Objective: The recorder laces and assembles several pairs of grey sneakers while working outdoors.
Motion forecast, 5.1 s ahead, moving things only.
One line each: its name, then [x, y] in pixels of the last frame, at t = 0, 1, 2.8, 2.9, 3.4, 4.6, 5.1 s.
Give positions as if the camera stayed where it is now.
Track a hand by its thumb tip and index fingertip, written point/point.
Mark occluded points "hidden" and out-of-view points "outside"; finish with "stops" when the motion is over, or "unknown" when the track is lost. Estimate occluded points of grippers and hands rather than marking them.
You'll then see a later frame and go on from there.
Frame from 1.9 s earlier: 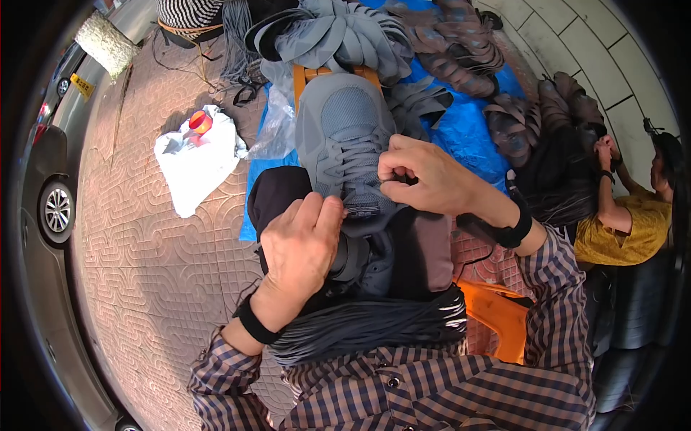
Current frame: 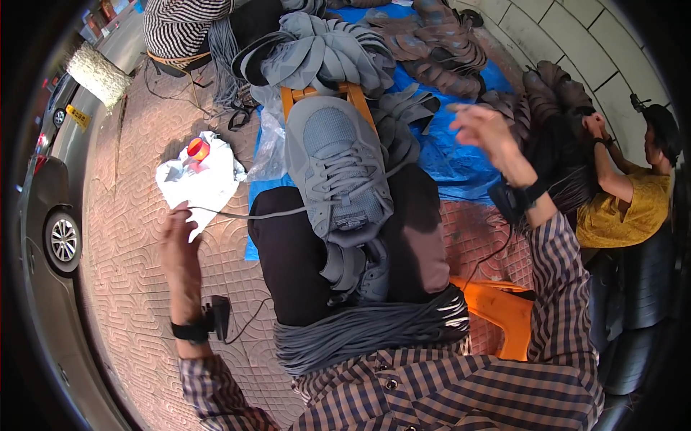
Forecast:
grey sneaker upper: [338, 167] [336, 162] [336, 159] [336, 158] [338, 163] [333, 165] [320, 150]
grey shoelace: [345, 178] [348, 178] [348, 175] [349, 175] [350, 183] [346, 191] [345, 223]
left hand: [173, 221]/[176, 209] [315, 223]/[322, 216] [339, 227]/[341, 208] [335, 216]/[337, 197] [324, 226]/[319, 208] [265, 350]/[275, 367] [345, 351]/[351, 325]
right hand: [462, 113]/[455, 111] [387, 196]/[396, 187] [345, 238]/[337, 251] [340, 237]/[330, 249] [467, 262]/[464, 255] [391, 203]/[379, 174] [331, 211]/[327, 218]

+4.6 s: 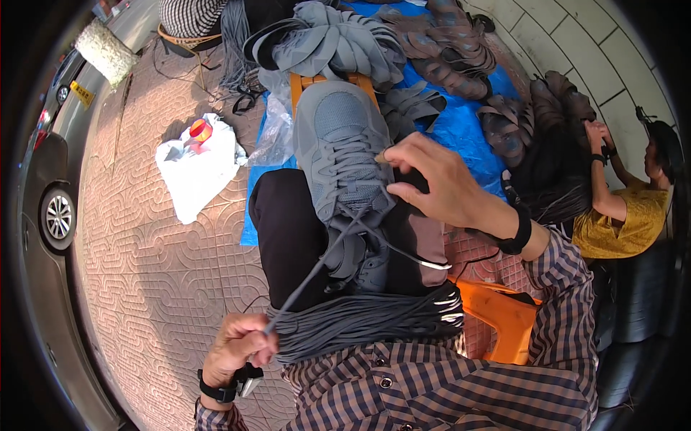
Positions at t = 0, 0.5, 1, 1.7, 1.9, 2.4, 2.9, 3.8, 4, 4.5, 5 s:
grey sneaker upper: [343, 151] [334, 133] [334, 133] [341, 137] [348, 145] [345, 147] [349, 156] [331, 167] [337, 167] [268, 221] [274, 203]
grey shoelace: [354, 178] [352, 209] [362, 114] [323, 118] [355, 165] [357, 171] [357, 176] [322, 189] [329, 190] hidden hidden
left hand: [260, 332]/[269, 351] [340, 339]/[348, 314] [382, 288]/[399, 267] [338, 206]/[329, 194] [342, 221]/[349, 216] [348, 216]/[360, 207] [311, 255]/[296, 228] [302, 217]/[289, 209] [319, 252]/[305, 245] [391, 277]/[396, 245] [319, 243]/[308, 227]
right hand: [398, 193]/[389, 163] [340, 195]/[336, 201] outside/[340, 42] [310, 30]/[302, 35] [375, 138]/[384, 141] [374, 242]/[379, 254] [401, 140]/[399, 115] [378, 210]/[354, 169] [381, 201]/[367, 178] [293, 274]/[279, 266] [373, 142]/[371, 97]

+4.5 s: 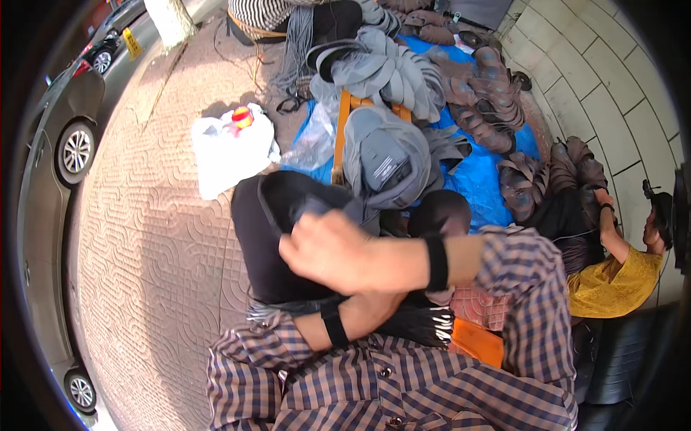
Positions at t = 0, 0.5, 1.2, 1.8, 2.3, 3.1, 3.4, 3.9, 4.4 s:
grey sneaker upper: [385, 156] [382, 159] [379, 170] [380, 160] [379, 156] [380, 163] [383, 162] [382, 149] [382, 149]
grey shoelace: hidden hidden hidden hidden hidden hidden hidden [376, 213] [460, 131]
left hand: [394, 284]/[406, 256] [339, 239]/[335, 222] [349, 199]/[334, 175] [337, 189]/[335, 152] [342, 175]/[337, 151] [377, 309]/[380, 301] [377, 309]/[377, 304] [361, 204]/[362, 212] [217, 163]/[221, 171]
right hand: [313, 257]/[303, 247] [405, 164]/[412, 127] [405, 199]/[421, 162] [406, 201]/[412, 183] [410, 198]/[413, 190] [400, 204]/[408, 187] [409, 206]/[413, 187] [402, 249]/[396, 208] [523, 128]/[511, 125]

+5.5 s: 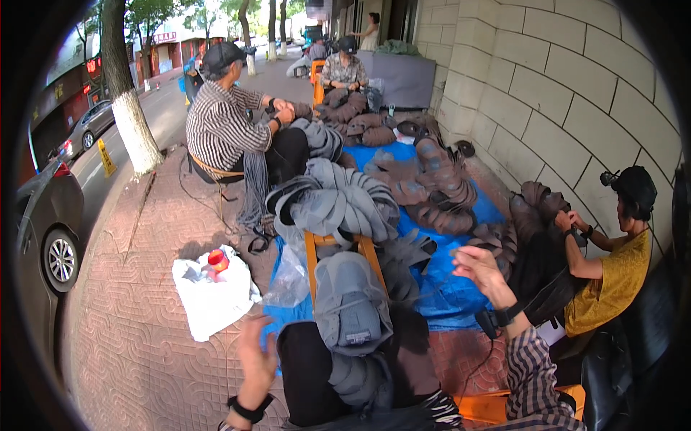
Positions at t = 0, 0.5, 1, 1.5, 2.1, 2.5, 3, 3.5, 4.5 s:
grey shoelace: [373, 293] [364, 290] [355, 292] [353, 292] [354, 291] [350, 295] [351, 303] [349, 295] [375, 279]
left hand: [272, 336]/[270, 322] [371, 339]/[383, 313] [359, 331]/[357, 303] unknown
right hand: [458, 256]/[453, 253] [376, 284]/[381, 281] [367, 286]/[369, 283] [368, 287]/[367, 285] [364, 289]/[368, 287] [362, 292]/[362, 290] [361, 283]/[352, 276] [364, 309]/[357, 291] [492, 220]/[485, 228]

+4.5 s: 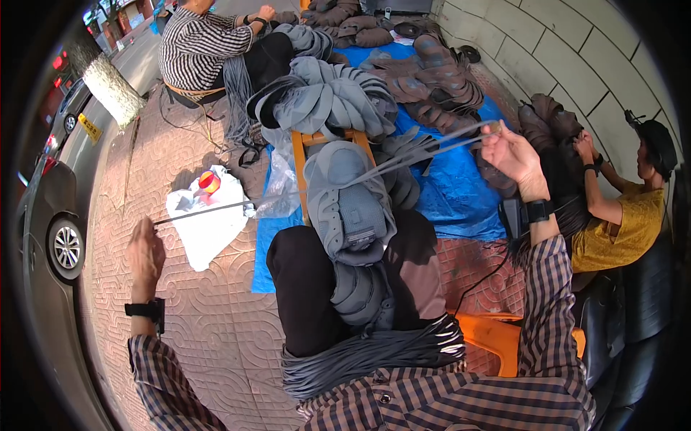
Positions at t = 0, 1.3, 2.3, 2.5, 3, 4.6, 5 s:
grey shoelace: [362, 178] [392, 176] [361, 193] [359, 193] [327, 198] [358, 189] [350, 191]
left hand: [151, 237]/[151, 231] [64, 265]/[63, 257] [358, 232]/[362, 226] [359, 236]/[364, 227] [305, 215]/[306, 209] [315, 212]/[323, 199] [318, 214]/[316, 187]
right hand: [502, 120]/[493, 128] [538, 159]/[536, 157] [374, 187]/[381, 197] [373, 189]/[381, 197] [358, 182]/[351, 168] [359, 236]/[355, 225] [348, 285]/[350, 274]

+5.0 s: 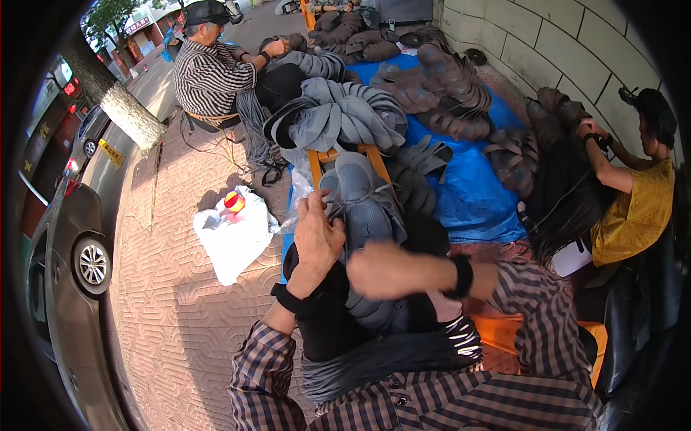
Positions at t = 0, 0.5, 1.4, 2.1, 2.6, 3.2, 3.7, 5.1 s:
grey shoelace: [362, 198] [372, 202] [374, 206] [364, 199] [365, 189] [376, 189] [328, 155] [353, 204]
left hand: [333, 221]/[330, 196] [367, 230]/[379, 206] [372, 233]/[373, 210] [364, 236]/[369, 229] [357, 197]/[355, 197] [377, 194]/[372, 190] outside [337, 193]/[335, 195]
right hand: [363, 286]/[366, 277] [387, 211]/[381, 181] [394, 210]/[391, 205] [377, 210]/[378, 204] [375, 183]/[371, 178] [378, 179]/[377, 173] [380, 233]/[347, 234] [373, 183]/[362, 166]

